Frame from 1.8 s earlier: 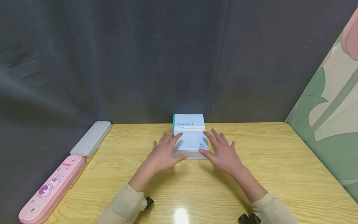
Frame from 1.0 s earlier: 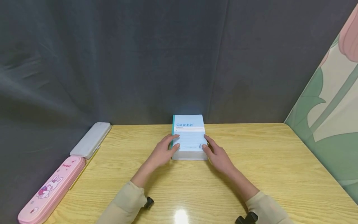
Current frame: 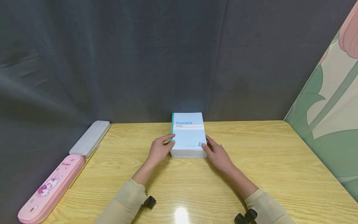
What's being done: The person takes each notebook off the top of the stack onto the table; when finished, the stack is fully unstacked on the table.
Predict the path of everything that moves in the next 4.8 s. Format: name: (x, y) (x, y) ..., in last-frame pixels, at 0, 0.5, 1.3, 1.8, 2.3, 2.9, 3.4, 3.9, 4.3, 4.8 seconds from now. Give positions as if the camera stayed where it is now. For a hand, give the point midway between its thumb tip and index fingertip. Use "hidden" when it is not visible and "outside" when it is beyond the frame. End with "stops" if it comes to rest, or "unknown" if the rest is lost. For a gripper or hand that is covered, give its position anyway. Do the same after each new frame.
blue Gambit notebook: (188, 131) (188, 131) (179, 133) (175, 135) (158, 134) (140, 140) (131, 144) (124, 143) (122, 143) (118, 144)
left hand: (179, 138) (178, 137) (167, 139) (161, 140) (145, 141) (127, 146) (117, 150) (111, 149) (108, 150) (103, 150)

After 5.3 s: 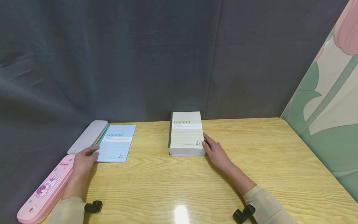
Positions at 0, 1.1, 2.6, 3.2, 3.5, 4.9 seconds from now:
beige Gambit notebook: (186, 129) (186, 129) (186, 129) (186, 129) (188, 132) (181, 135)
left hand: (101, 151) (119, 140) (173, 135) (179, 137) (178, 137) (167, 138)

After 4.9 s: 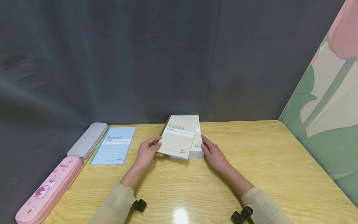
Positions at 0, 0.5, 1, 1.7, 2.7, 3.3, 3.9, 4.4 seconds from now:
beige Gambit notebook: (178, 136) (166, 137) (156, 139) (148, 145) (147, 144) stops
stack of notebooks with a green one: (194, 154) (194, 154) (194, 154) (194, 154) (194, 154) (194, 154) (194, 154) (184, 153)
left hand: (166, 140) (154, 144) (144, 146) (137, 151) (137, 152) (136, 149) (163, 145) (173, 141)

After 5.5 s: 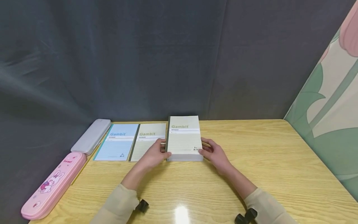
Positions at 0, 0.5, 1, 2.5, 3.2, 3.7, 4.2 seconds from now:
beige Gambit notebook: (184, 134) (182, 135) (182, 135) (187, 137) (192, 137) (204, 137) (215, 137)
left hand: (173, 146) (171, 144) (171, 137) stops
right hand: (203, 144) (202, 145) (201, 143) (208, 143) (214, 145) (224, 146) (234, 147)

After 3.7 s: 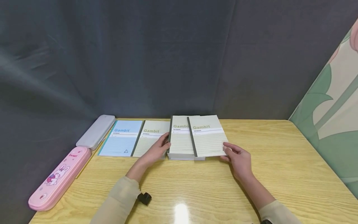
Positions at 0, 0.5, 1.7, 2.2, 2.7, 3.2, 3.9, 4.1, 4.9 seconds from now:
beige Gambit notebook: (208, 136) (220, 136) (221, 140) stops
beige Gambit notebook: (181, 134) (181, 134) (181, 134) (181, 134) (181, 134) (181, 134) (186, 134) (189, 135) (192, 138)
right hand: (228, 145) (238, 146) (236, 153) (237, 152) (213, 144) (204, 145) (205, 145) (207, 144) (213, 145)

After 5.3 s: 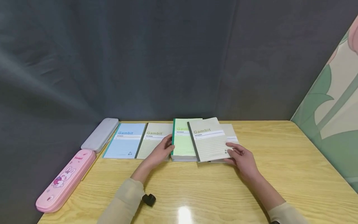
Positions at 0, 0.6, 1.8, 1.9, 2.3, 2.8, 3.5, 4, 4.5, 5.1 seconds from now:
beige Gambit notebook: (209, 139) (231, 141) (253, 141) (253, 141) (257, 141) stops
right hand: (231, 147) (250, 151) (274, 150) (275, 150) (279, 150) (279, 150) (281, 151) (281, 146) (240, 145) (215, 144)

